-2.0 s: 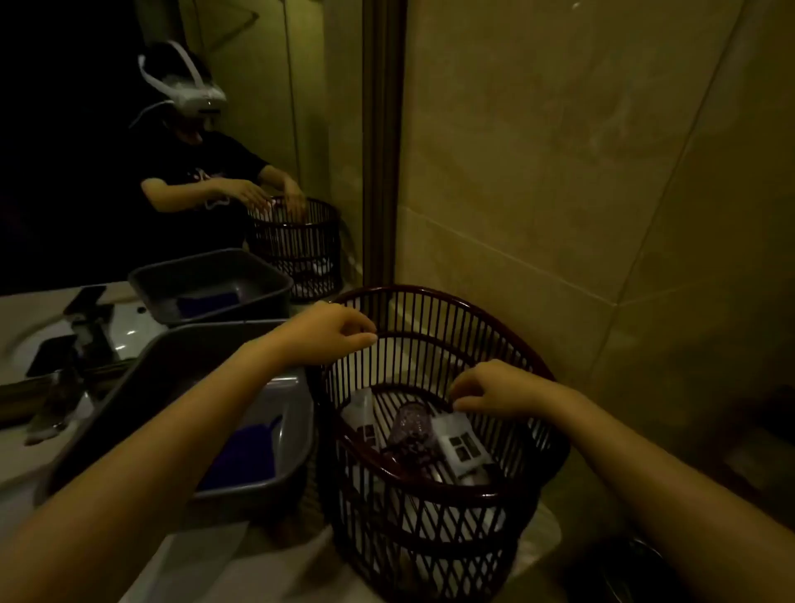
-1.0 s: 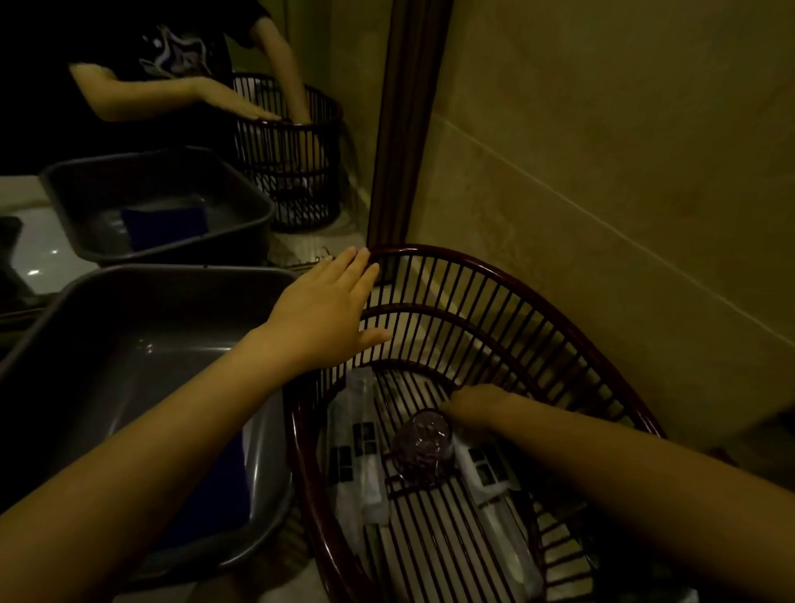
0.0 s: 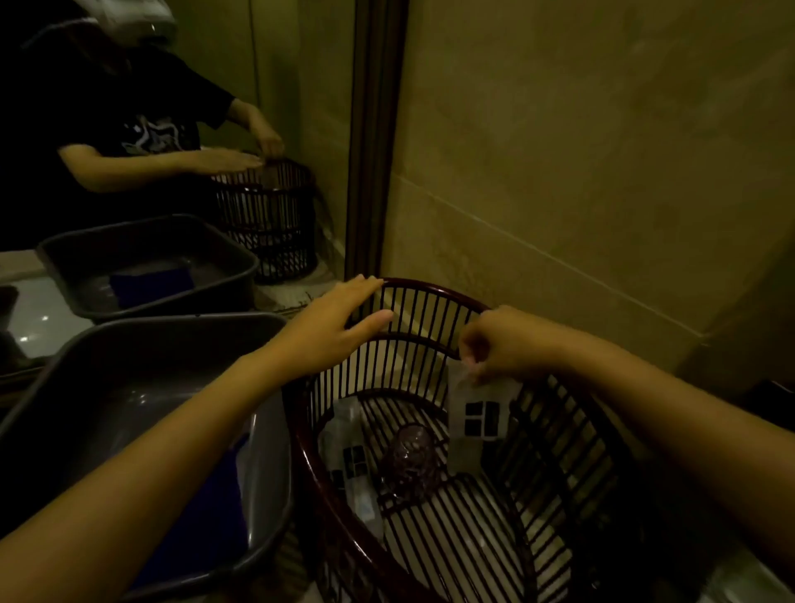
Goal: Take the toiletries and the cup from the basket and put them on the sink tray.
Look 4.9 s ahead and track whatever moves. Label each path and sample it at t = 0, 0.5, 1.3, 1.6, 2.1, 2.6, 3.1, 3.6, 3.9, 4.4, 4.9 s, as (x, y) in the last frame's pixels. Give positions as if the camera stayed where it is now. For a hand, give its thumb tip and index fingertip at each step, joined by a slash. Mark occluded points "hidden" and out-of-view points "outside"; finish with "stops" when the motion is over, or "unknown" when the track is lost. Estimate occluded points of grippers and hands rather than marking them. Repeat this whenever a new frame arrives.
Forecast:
small white toiletry packet: (482, 408) (386, 328) (316, 282) (318, 279) (321, 278) (280, 238) hidden hidden hidden hidden hidden
long wrapped comb packet: (465, 445) (349, 438) (315, 340) (307, 327) (308, 332) (296, 331) hidden hidden hidden hidden hidden
purple glass cup: (411, 459) (411, 459) (411, 459) (407, 454) (399, 417) (407, 314) (62, 299) hidden hidden hidden outside
left hand: (391, 313)/(386, 274) (385, 301)/(402, 302) (313, 260)/(329, 260) (313, 260)/(329, 260) (316, 260)/(330, 261) (266, 208)/(285, 212) outside unknown
right hand: (464, 376)/(466, 371) (365, 257)/(363, 236) (432, 487)/(427, 409) (409, 489)/(408, 418) (393, 440)/(392, 392) (390, 331)/(402, 279) (20, 339)/(79, 207) unknown

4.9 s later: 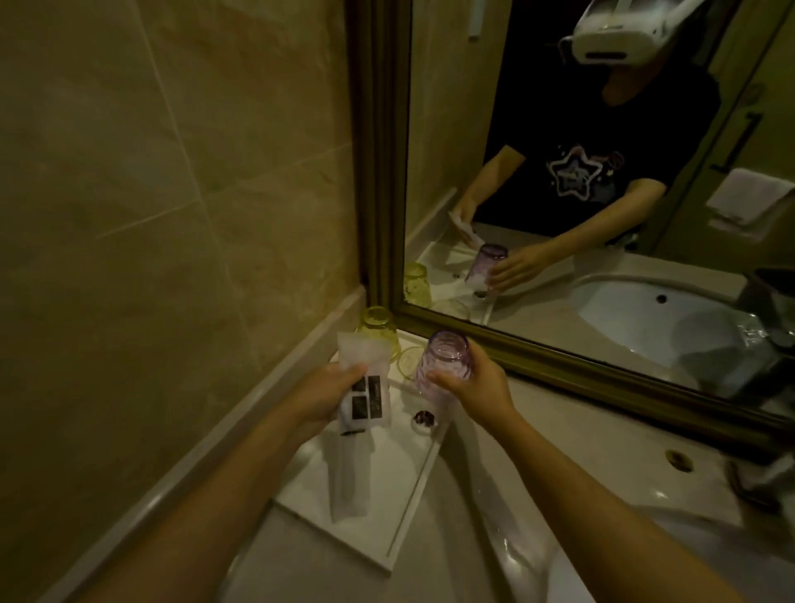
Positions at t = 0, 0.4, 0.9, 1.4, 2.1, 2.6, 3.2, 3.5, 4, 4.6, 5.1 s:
small white toiletry packet: (365, 389) (389, 358) (382, 357) (380, 356) (393, 391) (375, 483) (378, 503) stops
long wrapped comb packet: (352, 445) (376, 389) (375, 384) (372, 384) (349, 421) (307, 422) (319, 411) (333, 406) (351, 416) (348, 435) (341, 436)
purple glass cup: (445, 364) (430, 352) (422, 353) stops
left hand: (362, 366)/(369, 376) (388, 343)/(397, 345) (381, 341)/(387, 340) (381, 341)/(389, 339) (375, 372)/(390, 379) (324, 363)/(342, 379) (338, 352)/(357, 366) (369, 353)/(389, 365) (346, 449)/(348, 425) (327, 495)/(333, 452) (336, 468)/(332, 431)
right hand: (425, 377)/(445, 341) (412, 360)/(426, 330) (406, 359)/(425, 326) (407, 360)/(432, 328) (429, 358)/(425, 365) (409, 444)/(403, 435) (399, 475)/(395, 458) (405, 374)/(412, 356) (397, 361)/(395, 369) (389, 388)/(392, 381) (398, 392)/(398, 377)

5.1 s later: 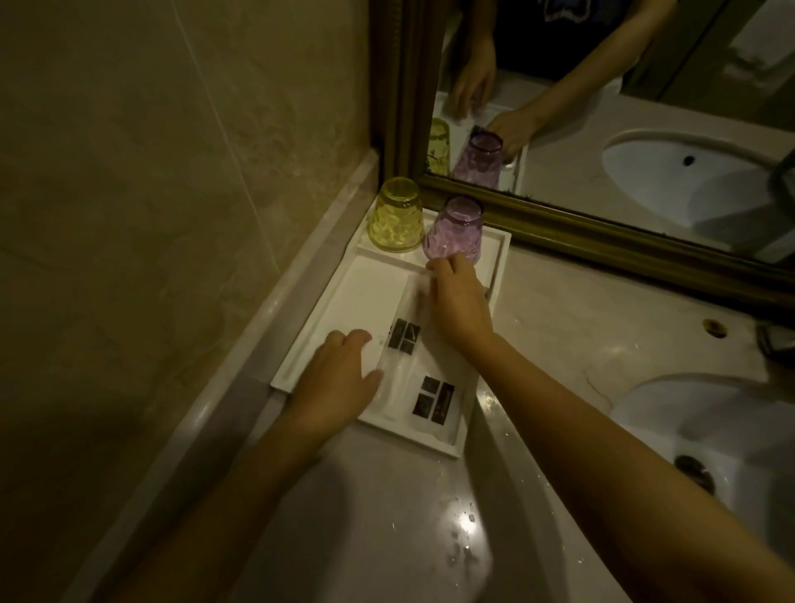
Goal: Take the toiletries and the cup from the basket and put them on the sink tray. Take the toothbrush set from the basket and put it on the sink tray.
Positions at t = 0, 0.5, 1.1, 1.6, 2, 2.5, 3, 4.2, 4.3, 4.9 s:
left hand: (383, 366)/(368, 328) (499, 332)/(488, 291) outside unknown
right hand: (436, 280)/(432, 263) (546, 333)/(562, 295) outside unknown

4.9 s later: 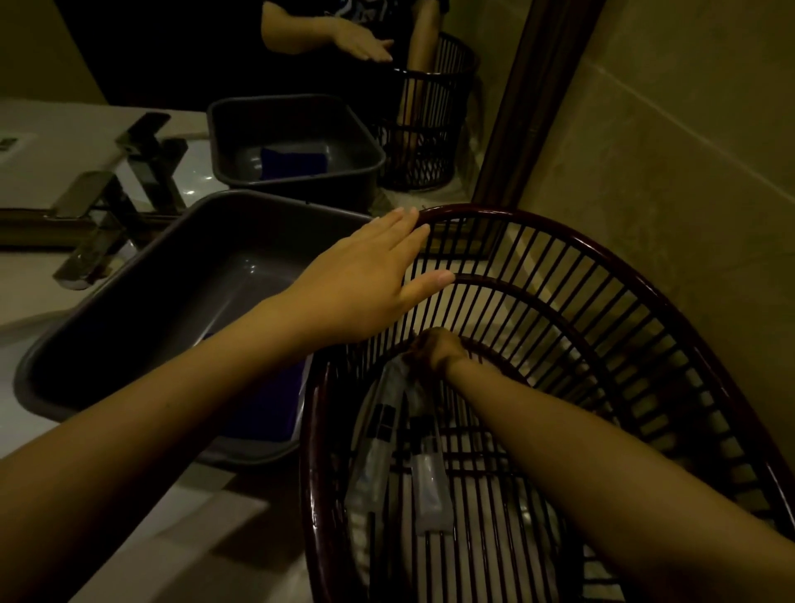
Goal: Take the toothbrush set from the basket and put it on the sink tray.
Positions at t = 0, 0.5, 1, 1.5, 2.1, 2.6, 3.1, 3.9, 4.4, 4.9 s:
wrapped toothbrush packet: (443, 430) (441, 438) hidden hidden hidden hidden hidden outside outside outside
wrapped toothbrush packet: (387, 422) (390, 420) (541, 257) hidden hidden hidden hidden outside outside outside

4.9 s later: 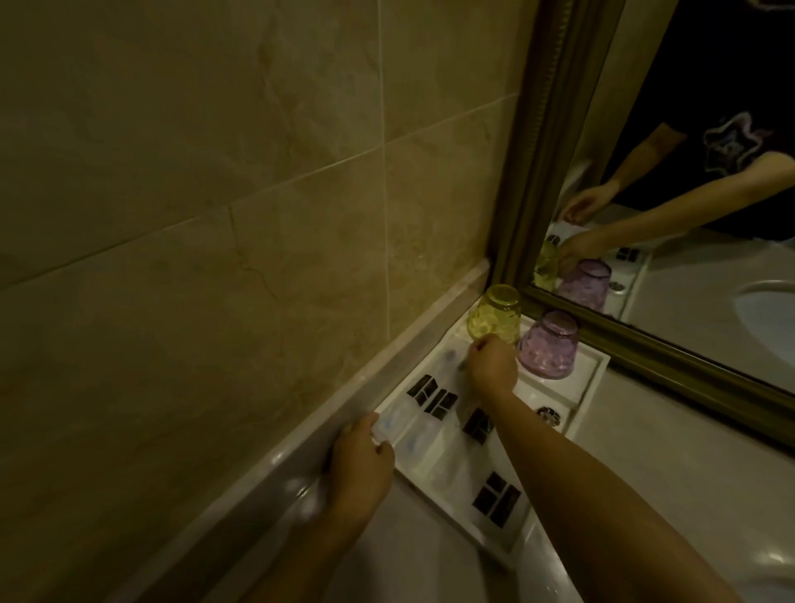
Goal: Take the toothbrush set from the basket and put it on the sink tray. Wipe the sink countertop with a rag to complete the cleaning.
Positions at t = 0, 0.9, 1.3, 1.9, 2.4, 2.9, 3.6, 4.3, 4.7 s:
left hand: (387, 440)/(381, 413) (429, 447)/(420, 422) (423, 432)/(411, 408) (469, 418)/(456, 386) (675, 537)/(667, 478) outside outside outside outside
right hand: (478, 347)/(477, 347) (476, 361)/(478, 347) (485, 365)/(477, 344) (533, 442)/(559, 407) outside/(758, 535) outside unknown

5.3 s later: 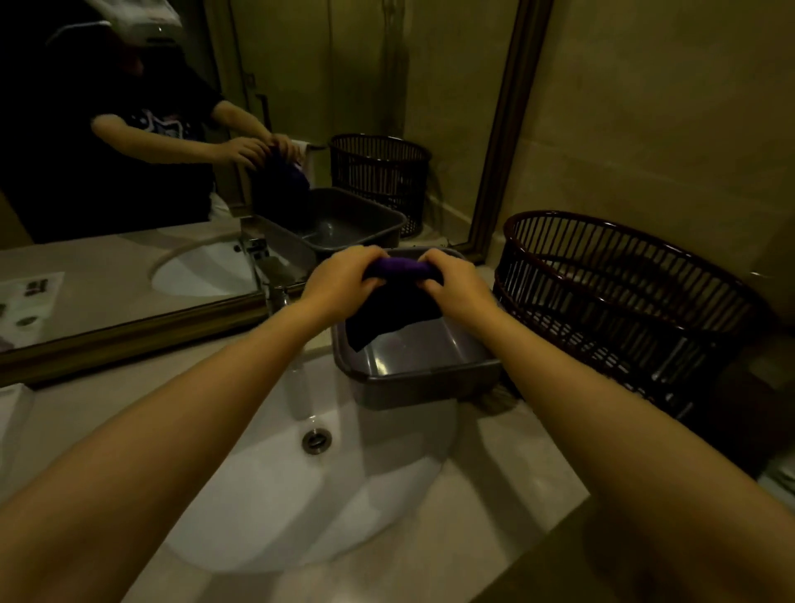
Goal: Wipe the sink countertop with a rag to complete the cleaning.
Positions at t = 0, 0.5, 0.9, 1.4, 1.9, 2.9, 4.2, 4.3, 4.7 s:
purple rag: (395, 298) (299, 356) (179, 576) outside outside outside outside outside outside
left hand: (384, 277)/(389, 260) (285, 320)/(291, 299) (145, 542)/(162, 501) outside outside outside outside outside outside
right hand: (418, 279)/(413, 266) (334, 323)/(333, 305) (223, 504)/(217, 481) outside outside outside outside outside outside

